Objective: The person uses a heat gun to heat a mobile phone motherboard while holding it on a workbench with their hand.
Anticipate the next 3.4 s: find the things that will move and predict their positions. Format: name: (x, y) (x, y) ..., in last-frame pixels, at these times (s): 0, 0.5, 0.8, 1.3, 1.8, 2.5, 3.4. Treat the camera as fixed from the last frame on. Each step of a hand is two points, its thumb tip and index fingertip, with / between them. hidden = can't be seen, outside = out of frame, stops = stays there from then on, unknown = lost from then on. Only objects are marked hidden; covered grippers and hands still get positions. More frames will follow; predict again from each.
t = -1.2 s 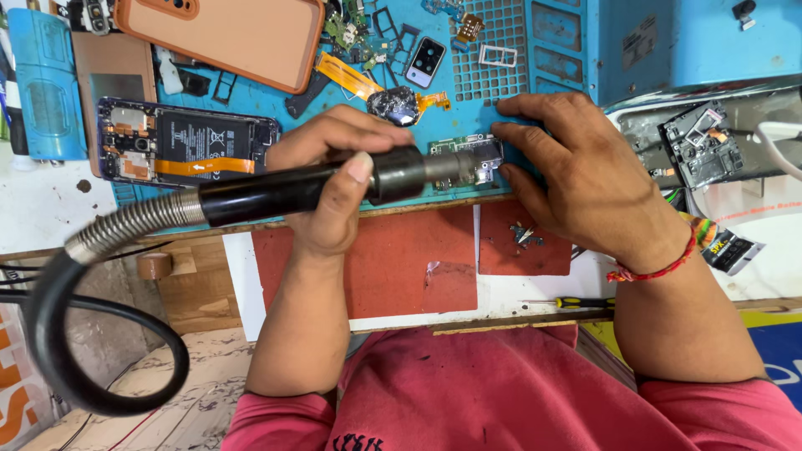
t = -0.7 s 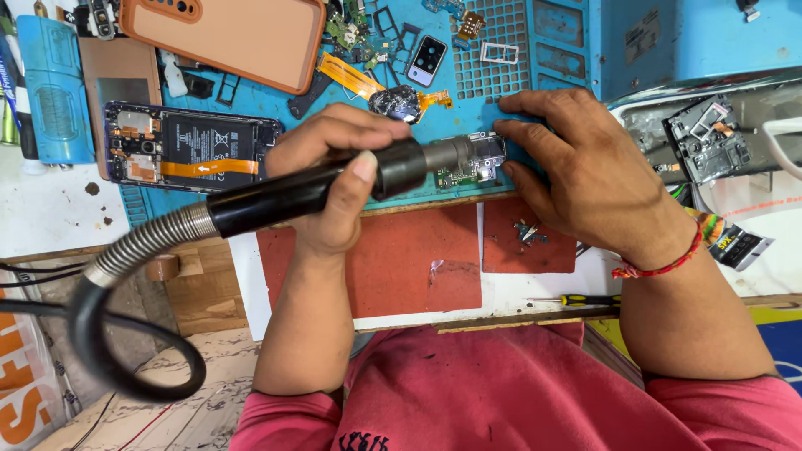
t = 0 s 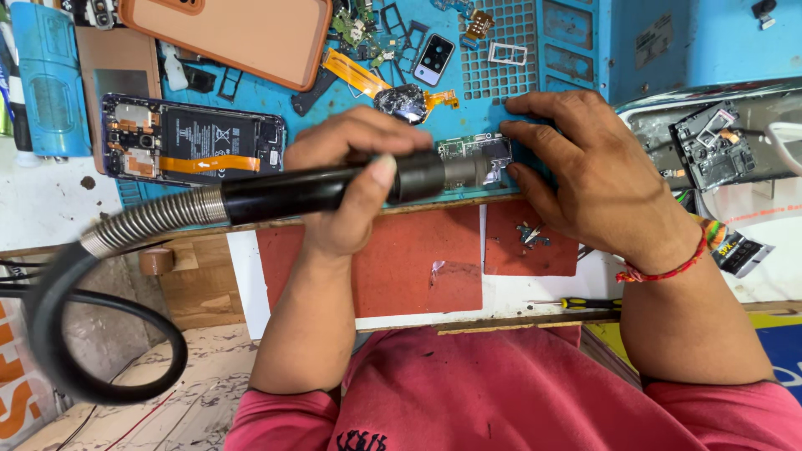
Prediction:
black heat gun with hose: (313, 190) (299, 201) (308, 205) (282, 195) (304, 196) (308, 204) (321, 186)
left hand: (385, 162)/(395, 147) (377, 166)/(385, 151) (384, 173)/(394, 151) (362, 159)/(374, 138) (373, 163)/(380, 136) (381, 175)/(392, 153) (391, 154)/(398, 134)

